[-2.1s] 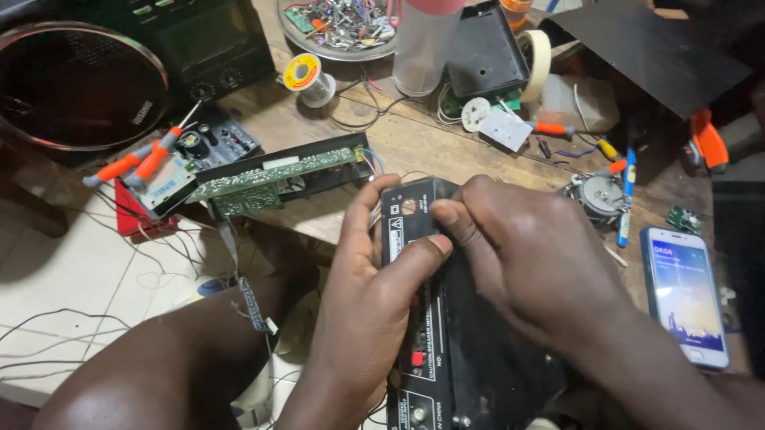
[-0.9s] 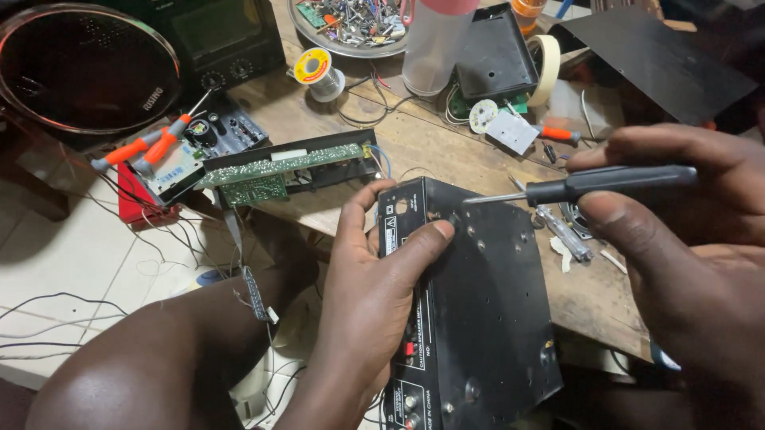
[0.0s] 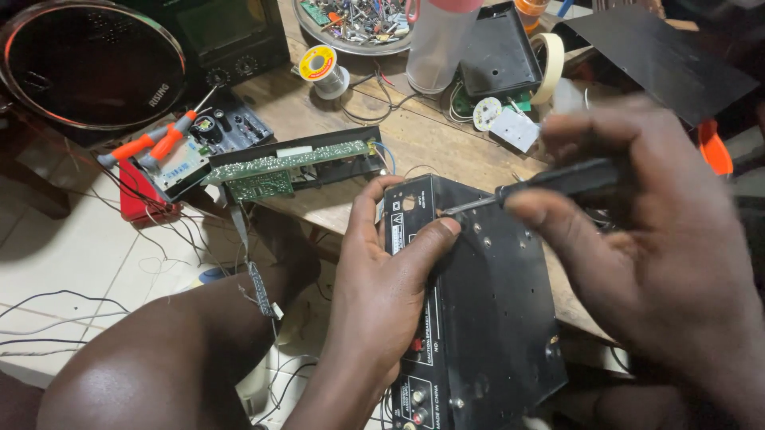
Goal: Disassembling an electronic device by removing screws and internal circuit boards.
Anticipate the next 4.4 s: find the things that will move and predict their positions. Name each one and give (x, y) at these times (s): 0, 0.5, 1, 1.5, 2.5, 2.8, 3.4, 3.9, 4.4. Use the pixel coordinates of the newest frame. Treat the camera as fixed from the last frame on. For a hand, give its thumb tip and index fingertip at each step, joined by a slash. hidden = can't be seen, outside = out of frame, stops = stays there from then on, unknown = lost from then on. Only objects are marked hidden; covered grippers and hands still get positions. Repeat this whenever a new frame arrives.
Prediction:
black-handled screwdriver: (550, 186) (555, 197) (543, 196) (547, 205) (546, 202) (545, 201) (544, 202) (551, 210) (551, 210)
left hand: (448, 221)/(414, 182) (456, 223)/(418, 180) (450, 220)/(413, 181) (452, 225)/(418, 181) (454, 229)/(418, 184) stops
right hand: (516, 207)/(551, 128) (529, 166)/(572, 146) (541, 206)/(550, 149) (535, 165)/(565, 165) (533, 213)/(555, 156) (528, 213)/(552, 157) (532, 201)/(552, 166) (538, 177)/(574, 180) (531, 218)/(557, 181)

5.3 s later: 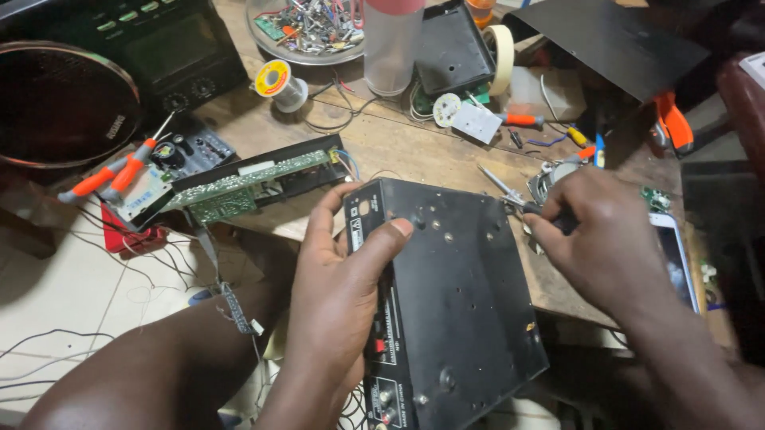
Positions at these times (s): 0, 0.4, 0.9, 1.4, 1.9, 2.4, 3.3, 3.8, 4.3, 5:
black metal amplifier chassis: (448, 299) (449, 300) (397, 291) (383, 284) (389, 284) (386, 285) (441, 261) (542, 215) (491, 205) (526, 211)
black-handled screwdriver: (547, 215) (514, 212) (528, 227) (528, 227) (528, 227) (528, 227) (528, 227) hidden hidden hidden
left hand: (402, 224)/(366, 185) (409, 233)/(366, 181) (352, 215)/(318, 169) (329, 207)/(295, 165) (334, 208)/(303, 168) (342, 206)/(298, 164) (421, 150)/(367, 101) (508, 65)/(496, 77) (480, 55)/(474, 79) (504, 57)/(503, 83)
right hand: (527, 220)/(552, 219) (515, 229)/(522, 220) (493, 241)/(495, 243) (475, 303)/(478, 304) (492, 227)/(485, 215) (478, 292)/(429, 215) (470, 383)/(468, 216) (480, 298)/(467, 254) unknown

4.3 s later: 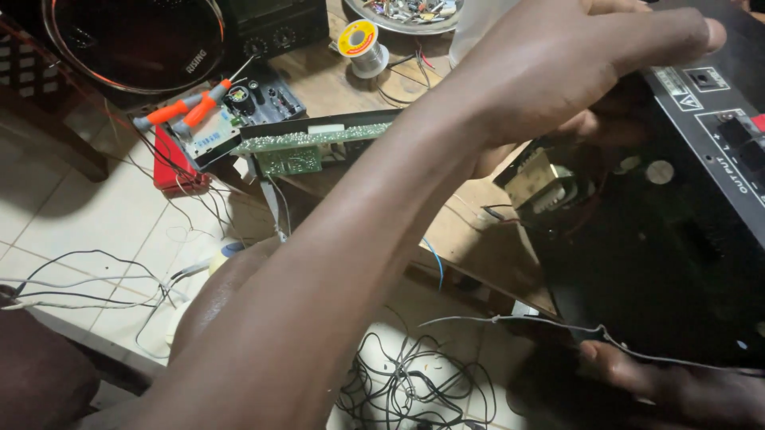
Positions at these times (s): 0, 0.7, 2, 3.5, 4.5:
black metal amplifier chassis: (651, 227) (645, 238) (598, 266) (562, 273) (551, 246)
left hand: (714, 37)/(670, 70) (734, 46)/(695, 81) (543, 127)/(499, 111) (528, 225)/(497, 202) (515, 212)/(495, 149)

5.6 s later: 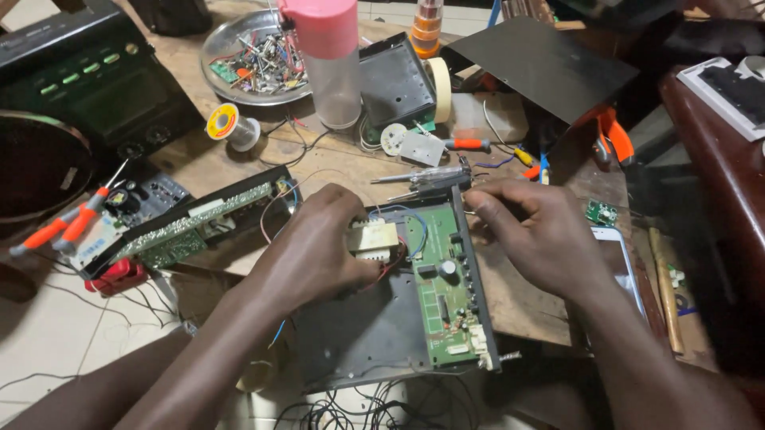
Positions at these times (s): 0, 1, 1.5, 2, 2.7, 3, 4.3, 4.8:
black metal amplifier chassis: (394, 293) (395, 296) (388, 295) (389, 277) (389, 278) (388, 279) (390, 275) (395, 277)
left hand: (377, 271)/(355, 237) (376, 258)/(357, 222) (362, 261)/(347, 223) (410, 319)/(411, 302) (438, 323)/(416, 300) (436, 321)/(426, 291) (429, 318)/(418, 266) (428, 308)/(423, 269)
right hand: (471, 199)/(462, 200) (422, 253)/(421, 252) (450, 239)/(416, 220) (432, 241)/(413, 230) (419, 225)/(415, 215) (416, 231)/(411, 213) (410, 238)/(407, 228) (407, 235)/(404, 228)

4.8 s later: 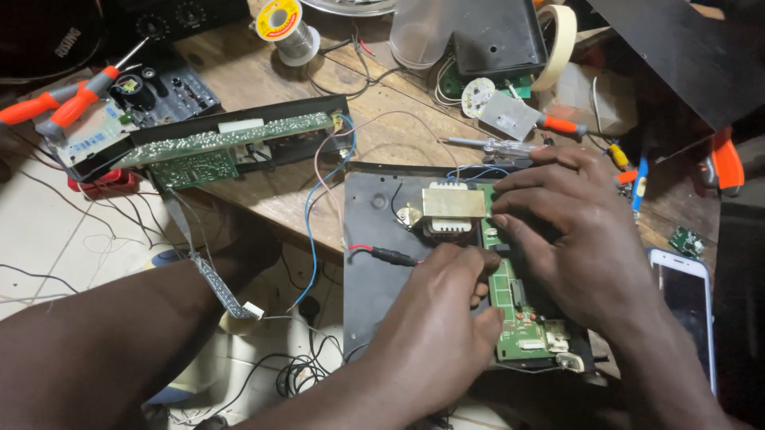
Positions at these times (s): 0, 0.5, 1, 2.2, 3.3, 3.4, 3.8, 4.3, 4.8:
left hand: (498, 313)/(497, 263) (497, 306)/(505, 279) (502, 309)/(516, 278) (488, 292)/(486, 275) (488, 295)/(485, 287) (487, 296)/(486, 289) (489, 293)/(486, 288) stops
right hand: (495, 219)/(494, 209) (513, 218)/(503, 209) (668, 201)/(655, 198) (489, 205)/(488, 194) (490, 200)/(496, 195) (490, 199)/(498, 194) (492, 203)/(497, 198) (490, 202)/(496, 197) (508, 191)/(510, 191)

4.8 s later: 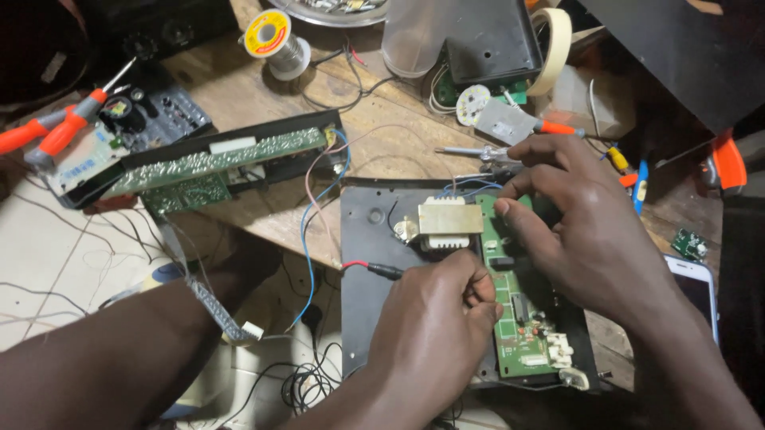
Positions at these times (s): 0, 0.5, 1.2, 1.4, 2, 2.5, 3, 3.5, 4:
black metal amplifier chassis: (461, 282) (462, 263) (445, 257) (450, 259) (450, 264) (452, 265) stops
left hand: (492, 308)/(481, 306) (494, 314)/(494, 305) (481, 303)/(483, 279) (474, 304)/(481, 291) (467, 311)/(482, 295) (464, 305)/(483, 295) stops
right hand: (503, 205)/(505, 205) (534, 180)/(532, 183) (494, 195)/(492, 195) (491, 202)/(485, 202) (486, 208)/(480, 202) (483, 211)/(483, 205) (483, 213)/(477, 198) (481, 206)/(490, 208) (488, 214)/(485, 207)

